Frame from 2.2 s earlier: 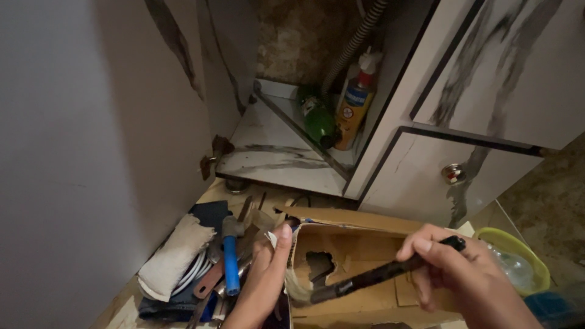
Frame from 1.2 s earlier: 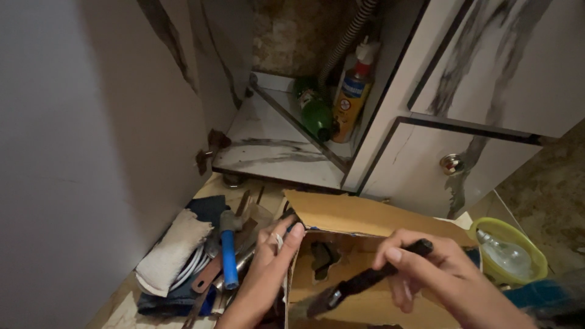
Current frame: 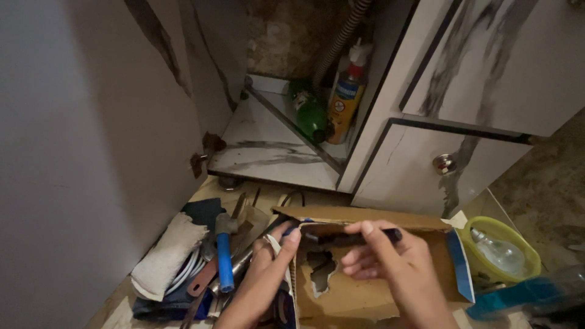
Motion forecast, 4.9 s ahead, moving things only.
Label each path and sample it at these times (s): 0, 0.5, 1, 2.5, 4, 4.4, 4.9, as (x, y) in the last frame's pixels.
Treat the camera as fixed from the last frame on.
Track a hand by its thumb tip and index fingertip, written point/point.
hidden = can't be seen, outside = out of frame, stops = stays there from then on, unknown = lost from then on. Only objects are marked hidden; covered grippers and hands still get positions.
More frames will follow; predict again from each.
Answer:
black-handled paintbrush: (340, 240) (343, 278) (363, 248) (341, 260) (408, 236) (351, 245) (420, 244)
torn cardboard box: (375, 279) (371, 280) (372, 278) (371, 278) (369, 267) stops
left hand: (290, 230)/(285, 227) (301, 237)/(287, 229) (300, 237)/(291, 226) (297, 230)/(299, 238) (292, 228)/(294, 240) (292, 228)/(295, 243) (293, 228)/(291, 240)
right hand: (368, 221)/(351, 233) (372, 228)/(362, 258) (416, 205)/(384, 231) (368, 227)/(358, 246) (421, 221)/(425, 235) (386, 223)/(373, 237) (438, 223)/(442, 252)

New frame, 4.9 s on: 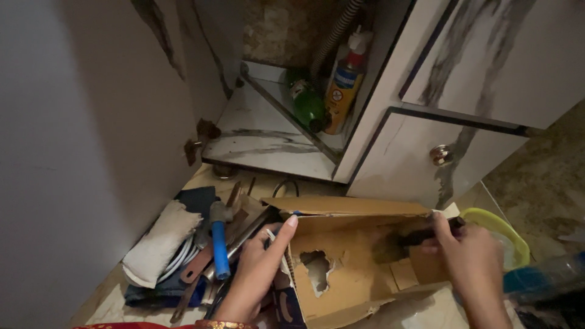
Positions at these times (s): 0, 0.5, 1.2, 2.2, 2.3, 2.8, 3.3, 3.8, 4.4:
black-handled paintbrush: (416, 237) (391, 231) (439, 236) (452, 263) (451, 248) (444, 262) (455, 241) (470, 236) (457, 234)
left hand: (290, 219)/(287, 231) (290, 219)/(291, 235) (290, 216)/(293, 232) (297, 221)/(293, 225) stops
right hand: (435, 216)/(437, 244) (428, 209)/(419, 226) (450, 224)/(448, 243) (460, 242)/(468, 265) (468, 235)/(471, 260) (456, 245)/(460, 270) (468, 230)/(469, 249) (488, 224)/(488, 236) (471, 224)/(477, 240)

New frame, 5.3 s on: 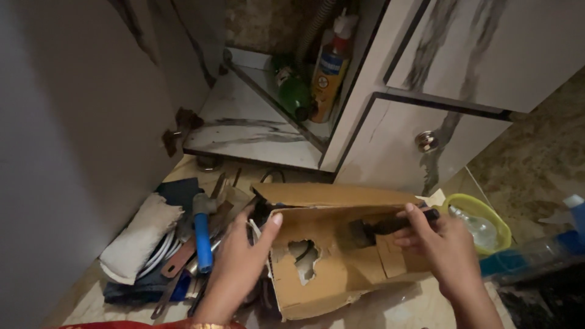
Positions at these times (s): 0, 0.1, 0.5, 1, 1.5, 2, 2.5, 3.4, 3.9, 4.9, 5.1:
black-handled paintbrush: (386, 227) (384, 229) (379, 231) (358, 227) (324, 254) (332, 246) (315, 260) (363, 251) (348, 255) (359, 250) (351, 246)
torn cardboard box: (347, 249) (347, 250) (350, 256) (361, 256) stops
left hand: (278, 213)/(249, 205) (281, 234)/(242, 222) (273, 238)/(267, 225) (282, 227)/(279, 207) (279, 227)/(278, 209) (284, 225)/(283, 206) (285, 227)/(285, 207) (286, 229)/(286, 208) (286, 231)/(286, 210) (282, 234)/(281, 211) (283, 233)/(281, 214)
right hand: (409, 207)/(402, 220) (400, 214)/(399, 223) (390, 218)/(390, 229) (384, 210)/(372, 218) (341, 235)/(332, 242) (353, 221)/(347, 236) (323, 251)/(321, 255) (371, 240)/(376, 249) (356, 235)/(363, 251) (376, 227)/(377, 244) (369, 225)/(372, 244)

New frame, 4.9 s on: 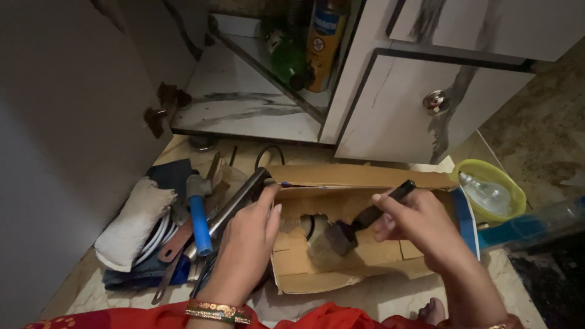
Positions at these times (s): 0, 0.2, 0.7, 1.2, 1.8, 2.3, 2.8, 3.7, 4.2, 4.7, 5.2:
black-handled paintbrush: (362, 221) (353, 217) (356, 215) (358, 217) (355, 203) (364, 199) (370, 204) (363, 218) (377, 200) (382, 207) (378, 207)
torn cardboard box: (367, 228) (368, 227) (368, 227) (366, 228) (367, 228) (366, 229) (366, 228) (349, 233) stops
left hand: (278, 209)/(277, 184) (280, 208)/(276, 187) (280, 207)/(276, 189) (278, 209)/(275, 186) (281, 210)/(277, 189) (281, 209)/(277, 191) (279, 211)/(275, 194) (250, 197)/(250, 177) (254, 196)/(249, 184) (254, 203)/(245, 185) (254, 203)/(244, 184)
right hand: (380, 196)/(381, 214) (372, 195)/(376, 214) (377, 193)/(373, 204) (377, 192)/(379, 213) (377, 182)/(371, 195) (381, 183)/(382, 198) (384, 186)/(385, 200) (380, 195)/(382, 211) (397, 182)/(394, 194) (393, 195)/(394, 199) (395, 193)/(391, 197)

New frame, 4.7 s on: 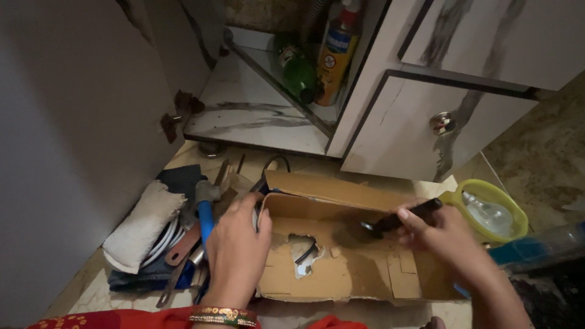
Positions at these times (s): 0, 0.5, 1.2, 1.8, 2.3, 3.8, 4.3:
black-handled paintbrush: (388, 223) (384, 223) (387, 226) (385, 232) (391, 240) (397, 263) (414, 256)
torn cardboard box: (356, 246) (357, 245) (357, 246) (359, 246) (353, 249) (356, 260) (357, 258)
left hand: (263, 213)/(255, 195) (263, 213)/(254, 194) (277, 208)/(266, 182) (352, 327)/(356, 294) (336, 306)/(345, 302) (330, 317)/(327, 306) (333, 316)/(331, 305)
right hand: (399, 211)/(400, 215) (401, 210)/(397, 213) (394, 214)/(414, 232) (387, 223)/(390, 224) (399, 233)/(399, 233) (391, 257)/(397, 257) (417, 238)/(427, 245)

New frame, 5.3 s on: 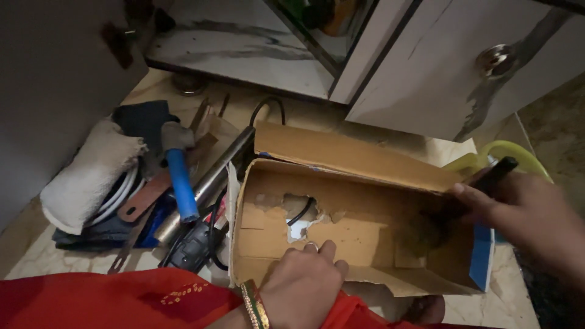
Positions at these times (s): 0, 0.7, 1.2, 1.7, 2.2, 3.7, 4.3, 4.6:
black-handled paintbrush: (453, 207) (432, 233) (424, 233) (446, 231) (442, 236) (399, 237) (431, 237) (447, 224)
left hand: (321, 300)/(325, 278) (321, 296)/(324, 276) (319, 305)/(325, 278) (320, 301)/(325, 278) (310, 309)/(320, 280) (315, 300)/(324, 277) (320, 296)/(324, 280) (315, 300)/(323, 281)
right hand: (457, 191)/(473, 199) (428, 225)/(434, 227) (420, 220)/(428, 224) (447, 220)/(450, 223) (443, 227)/(454, 237) (385, 230)/(408, 228) (422, 236)/(418, 221) (439, 216)/(447, 227)

